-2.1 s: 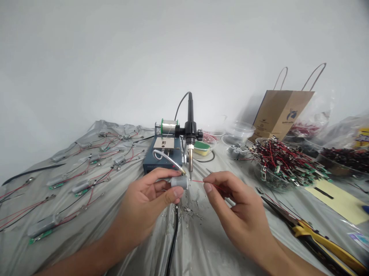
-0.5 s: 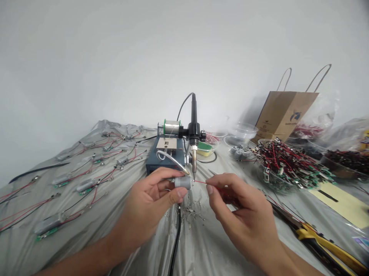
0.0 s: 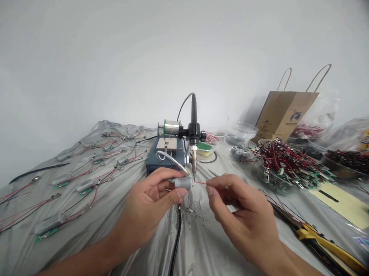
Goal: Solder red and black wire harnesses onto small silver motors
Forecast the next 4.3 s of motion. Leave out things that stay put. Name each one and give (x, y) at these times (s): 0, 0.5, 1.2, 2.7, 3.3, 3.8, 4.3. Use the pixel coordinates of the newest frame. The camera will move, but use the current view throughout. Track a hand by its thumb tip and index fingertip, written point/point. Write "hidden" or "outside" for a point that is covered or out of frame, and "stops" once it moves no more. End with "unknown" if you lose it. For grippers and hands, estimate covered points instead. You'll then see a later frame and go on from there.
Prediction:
small silver motor: (183, 183) (183, 183) (183, 185) (186, 211) (181, 210) (182, 209) (181, 213)
red wire with metal contact: (204, 183) (204, 183) (203, 185) (215, 212) (214, 210) (213, 211) (213, 213)
black and red wire harness: hidden hidden hidden hidden hidden (285, 143) (333, 134)
left hand: (187, 187)/(184, 175) (187, 187)/(184, 176) (187, 189)/(185, 177) (189, 199)/(187, 199) (186, 204)/(187, 200) (186, 208)/(187, 201) (186, 208)/(188, 201)
right hand: (210, 188)/(206, 191) (210, 189)/(205, 192) (209, 189)/(206, 192) (248, 165)/(249, 160) (267, 142)/(269, 137) (292, 128)/(290, 125) (324, 117)/(315, 116)

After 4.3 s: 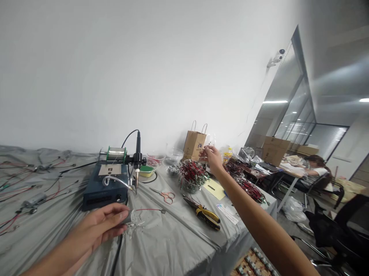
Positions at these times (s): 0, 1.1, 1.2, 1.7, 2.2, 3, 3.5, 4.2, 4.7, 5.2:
small silver motor: (124, 218) (130, 236) (130, 232) (130, 227) (127, 239) (129, 236) (130, 238) (130, 242) (129, 230) (125, 203)
red wire with metal contact: (148, 209) (155, 230) (154, 231) (154, 230) (144, 244) (149, 243) (144, 246) (143, 250) (147, 239) (144, 204)
black and red wire harness: (203, 156) (164, 204) (165, 209) (158, 178) (161, 178) (159, 184) (157, 184) (157, 186) (155, 186) (151, 191)
left hand: (129, 211)/(130, 210) (132, 232)/(132, 224) (132, 225)/(132, 226) (132, 221)/(133, 222) (122, 247)/(131, 232) (130, 236)/(131, 230) (129, 240)/(132, 232) (127, 246)/(131, 235) (131, 227)/(132, 224) (129, 201)/(129, 198)
right hand: (199, 148)/(198, 147) (170, 192)/(164, 193) (168, 192)/(163, 194) (156, 173)/(155, 176) (160, 172)/(159, 172) (161, 179)/(158, 179) (160, 180)/(156, 180) (159, 181)/(156, 181) (158, 181)/(154, 181) (145, 186)/(144, 190)

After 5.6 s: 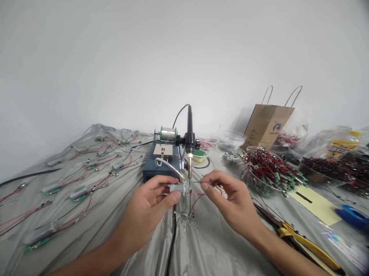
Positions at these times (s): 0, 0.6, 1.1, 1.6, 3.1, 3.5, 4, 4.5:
right hand: (203, 183)/(203, 187) (203, 186)/(200, 190) (202, 188)/(199, 192) (202, 188)/(200, 193) (200, 188)/(198, 193) (199, 188)/(197, 194) stops

